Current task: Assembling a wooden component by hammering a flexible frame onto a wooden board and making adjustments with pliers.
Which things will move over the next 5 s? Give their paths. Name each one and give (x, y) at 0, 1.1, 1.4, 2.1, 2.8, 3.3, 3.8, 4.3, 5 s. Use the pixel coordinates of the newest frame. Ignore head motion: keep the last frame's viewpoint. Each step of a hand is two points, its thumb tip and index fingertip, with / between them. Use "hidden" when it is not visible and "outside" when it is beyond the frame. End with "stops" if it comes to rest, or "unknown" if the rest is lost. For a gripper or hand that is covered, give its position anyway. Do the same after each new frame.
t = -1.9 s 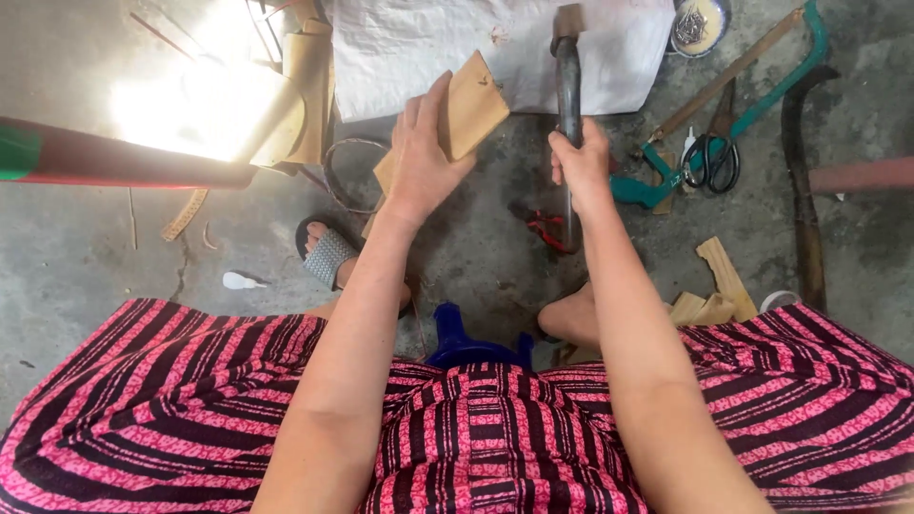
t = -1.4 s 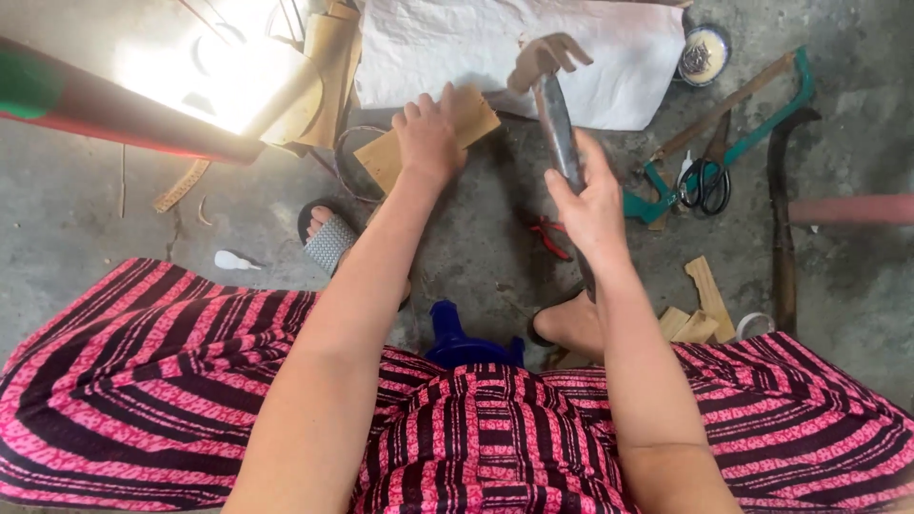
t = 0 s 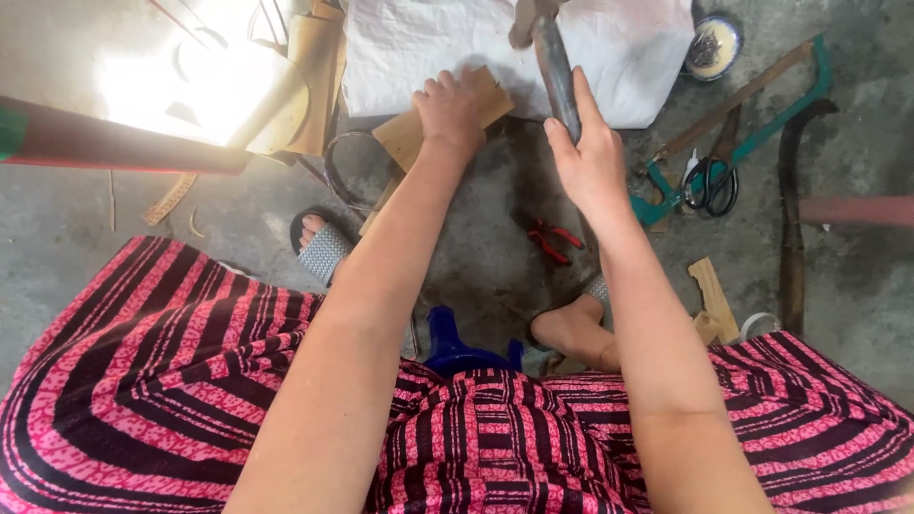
wide wooden board: (443, 120) (458, 129) (467, 142) (478, 155) (469, 143) (515, 168) (533, 175) (570, 164) (571, 168)
claw hammer: (560, 86) (580, 75) (569, 89) (580, 105) stops
red-handled pliers: (547, 237) (547, 237) (547, 237) (541, 226) (589, 194) (588, 250) (599, 246) (623, 226) (637, 232)
left hand: (479, 127)/(467, 61) (481, 129)/(468, 84) (458, 109)/(505, 131) (422, 113)/(529, 96) (421, 103)/(519, 118) (505, 156)/(551, 154) (528, 178)/(567, 168) (563, 205)/(588, 133) (567, 222)/(581, 131)
right hand: (553, 120)/(582, 67) (568, 110)/(595, 64) (565, 126)/(578, 81) (542, 241)/(558, 222) (589, 207)/(575, 196) (608, 253)/(556, 222) (595, 260)/(572, 237) (607, 250)/(625, 256) (624, 256)/(639, 259)

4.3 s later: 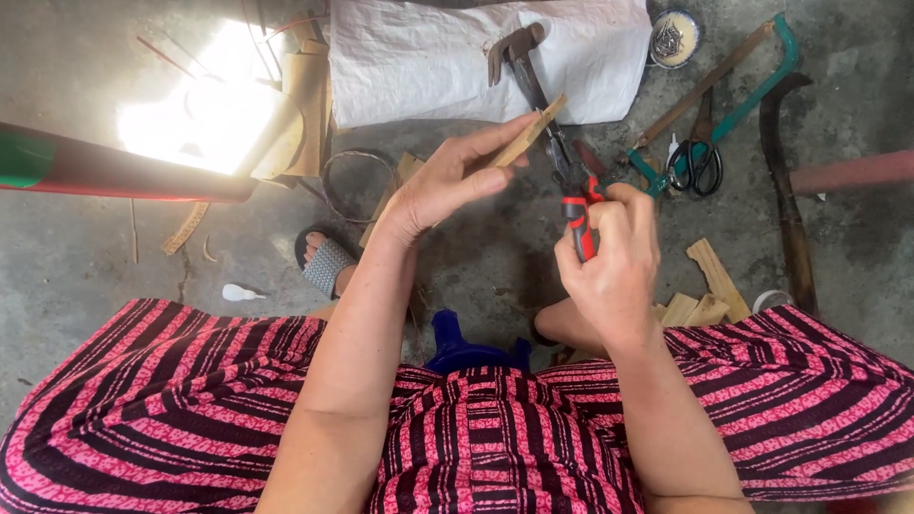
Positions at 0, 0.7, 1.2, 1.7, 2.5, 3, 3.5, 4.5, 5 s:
wide wooden board: (520, 144) (523, 150) (526, 155) (526, 158) (526, 158) (523, 157) (518, 151) (365, 105) (412, 139)
red-handled pliers: (577, 197) (594, 201) (592, 211) (592, 230) (602, 205) (604, 204) (599, 200) (592, 220) (679, 104)
left hand: (513, 179)/(536, 117) (524, 198)/(531, 117) (530, 202)/(537, 119) (529, 200)/(537, 118) (530, 199)/(538, 123) (527, 196)/(535, 124) (524, 193)/(532, 121) (322, 77)/(387, 45) (364, 89)/(433, 89)
right hand: (575, 228)/(589, 229) (591, 231)/(603, 231) (585, 260)/(592, 245) (591, 260)/(596, 253) (596, 240)/(618, 242) (597, 237)/(614, 238) (588, 235)/(605, 241) (581, 244)/(570, 239) (677, 87)/(673, 97)

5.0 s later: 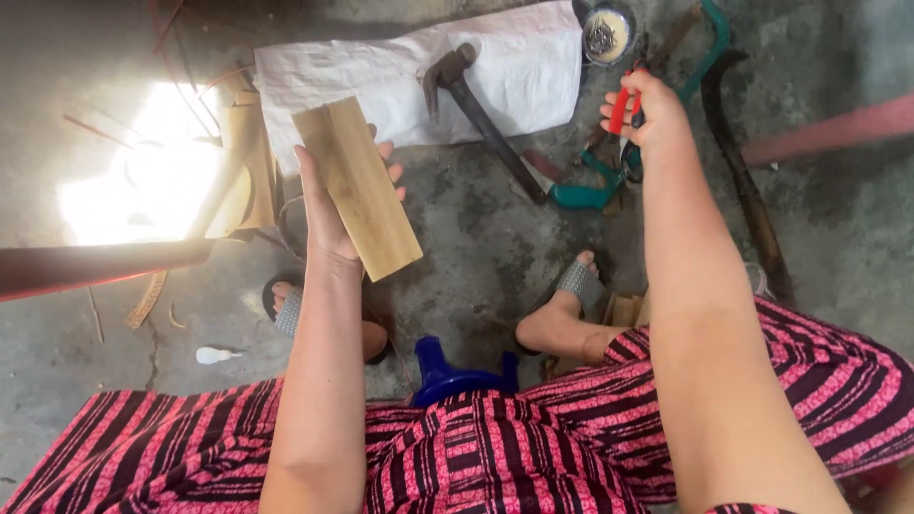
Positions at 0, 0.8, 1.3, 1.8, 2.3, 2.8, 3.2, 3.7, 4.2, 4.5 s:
wide wooden board: (357, 187) (385, 181) (426, 199) (450, 236) (449, 231) (467, 200) (489, 149) (499, 106) (493, 110) (468, 122)
red-handled pliers: (626, 103) (478, 228) hidden hidden hidden (487, 239) stops
purple-striped bamboo ring: (307, 226) (307, 226) (307, 226) (318, 227) (285, 242) (356, 128) (419, 163) (410, 146) (438, 174) (428, 175)
left hand: (296, 149)/(371, 132) (315, 139)/(408, 130) (408, 172)/(406, 160) (305, 244)/(281, 248) (249, 246)/(239, 243) (345, 157)/(348, 140) (398, 157)/(400, 162) (394, 148)/(393, 158) (383, 154)/(397, 142) (370, 156)/(382, 141)
right hand: (623, 81)/(621, 91) (476, 242)/(486, 237) (424, 216)/(423, 189) (457, 237)/(456, 211) (456, 236)/(450, 209) (487, 192)/(459, 166) (508, 126)/(515, 93) (466, 169)/(478, 162) (516, 144)/(507, 129) (482, 169)/(482, 129)

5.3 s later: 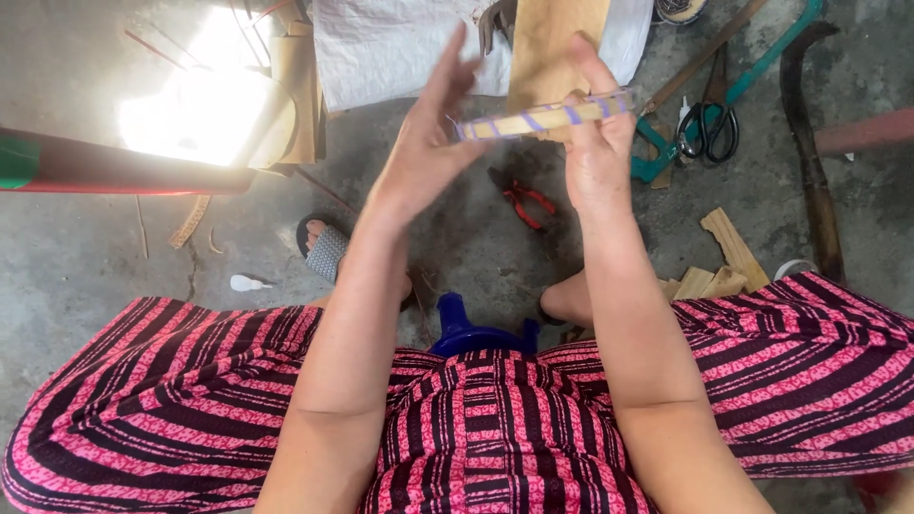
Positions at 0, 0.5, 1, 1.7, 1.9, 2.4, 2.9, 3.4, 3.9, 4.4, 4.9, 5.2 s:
wide wooden board: (554, 50) (533, 56) (531, 56) (500, 58) (498, 58) (501, 64) (503, 65) (491, 68) (486, 72) (483, 74) (470, 68) (423, 66)
purple-striped bamboo ring: (543, 117) (556, 112) (550, 107) (547, 102) (545, 96) (544, 77) (544, 87) (507, 88) (493, 88) (500, 89) (488, 102) (440, 83)
left hand: (497, 141)/(460, 25) (511, 171)/(501, 76) (513, 146)/(505, 86) (508, 130)/(492, 84) (507, 131)/(491, 83) (504, 125)/(489, 79) (505, 150)/(493, 71) (507, 134)/(489, 80) (494, 131)/(478, 93) (498, 131)/(481, 91) (485, 128)/(466, 85) (447, 111)/(430, 80)
right hand: (567, 97)/(579, 44) (558, 102)/(553, 62) (556, 101)/(553, 59) (566, 89)/(545, 95) (563, 91)/(539, 110) (559, 94)/(536, 110) (557, 95)/(536, 114) (532, 105)/(528, 93) (523, 107)/(519, 103) (529, 106)/(524, 114) (516, 108)/(508, 105) (526, 107)/(530, 85)

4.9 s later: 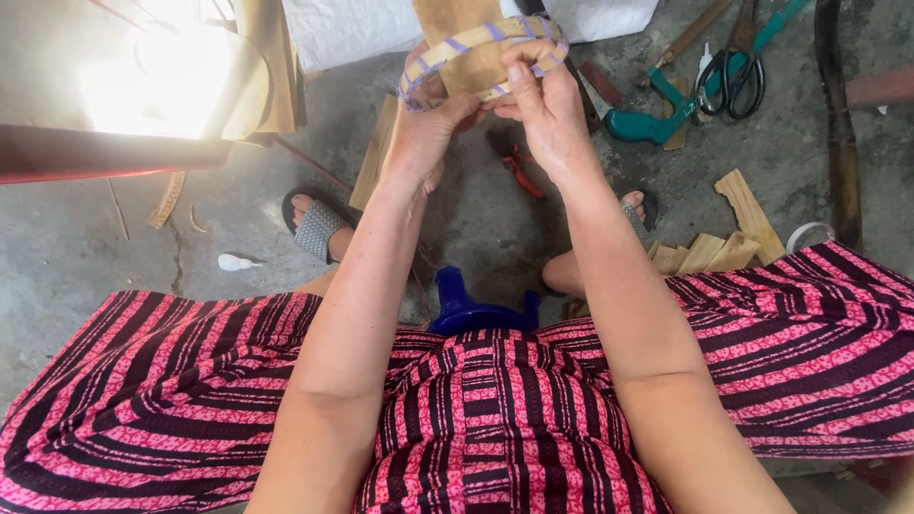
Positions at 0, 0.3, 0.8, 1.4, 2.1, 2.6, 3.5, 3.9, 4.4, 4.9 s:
wide wooden board: (460, 21) (406, 19) outside outside outside outside outside outside outside outside
purple-striped bamboo ring: (481, 64) (426, 41) (363, 17) (370, 4) (387, 12) (395, 25) outside outside outside outside
left hand: (479, 93)/(456, 42) (435, 73)/(415, 36) (389, 51)/(356, 18) (399, 25)/outside (416, 36)/(394, 1) (419, 51)/(389, 22) (422, 16)/(417, 13) (423, 12)/(420, 20) outside/(415, 9) outside/(426, 10)
right hand: (514, 69)/(504, 66) (526, 67)/(530, 39) (642, 31)/(639, 24) outside outside outside outside outside outside/(444, 0) outside/(459, 6)

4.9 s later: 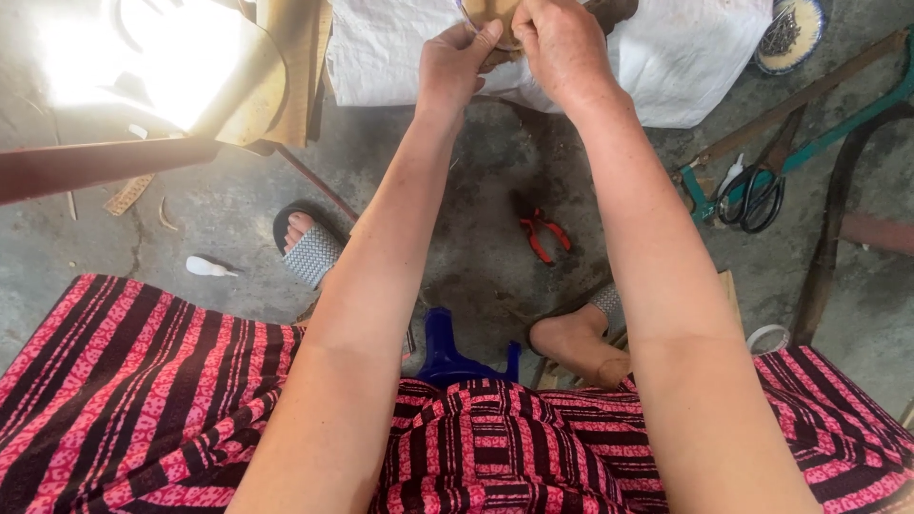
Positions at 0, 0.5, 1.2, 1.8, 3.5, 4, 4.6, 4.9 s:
wide wooden board: (490, 10) (502, 17) (492, 26) (496, 28) hidden hidden hidden hidden
purple-striped bamboo ring: (511, 14) (515, 17) (496, 24) (499, 27) hidden hidden (530, 43) (534, 37)
left hand: (500, 24)/(503, 37) (498, 35)/(500, 30) (494, 51)/(470, 28) (495, 41)/(476, 17) (499, 59)/(505, 52) (518, 50)/(519, 50) (508, 48)/(513, 60) (511, 51)/(512, 53)

